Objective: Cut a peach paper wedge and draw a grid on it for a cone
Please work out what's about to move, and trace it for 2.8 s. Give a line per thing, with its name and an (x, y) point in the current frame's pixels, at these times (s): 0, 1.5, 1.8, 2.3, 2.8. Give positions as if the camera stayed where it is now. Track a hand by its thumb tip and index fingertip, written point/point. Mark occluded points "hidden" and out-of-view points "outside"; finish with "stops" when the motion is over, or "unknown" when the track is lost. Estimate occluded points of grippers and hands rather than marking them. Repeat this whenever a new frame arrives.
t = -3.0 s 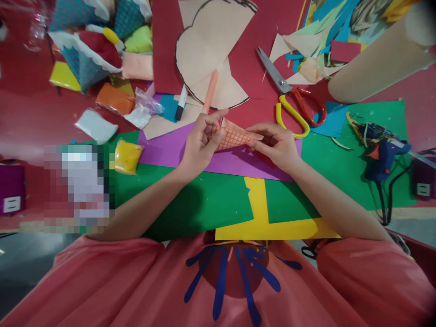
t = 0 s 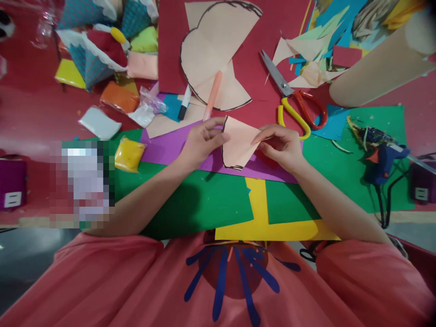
peach paper wedge with orange grid: (239, 142) (242, 148) (240, 151) (239, 154) (239, 148)
left hand: (228, 133)/(233, 123) (231, 142)/(238, 149) (232, 145)/(236, 154) (229, 146)/(230, 157) (234, 141)/(235, 128)
right hand: (254, 145)/(252, 145) (252, 142)/(257, 147) (251, 147)/(262, 152) (248, 154)/(263, 142) (251, 145)/(248, 141)

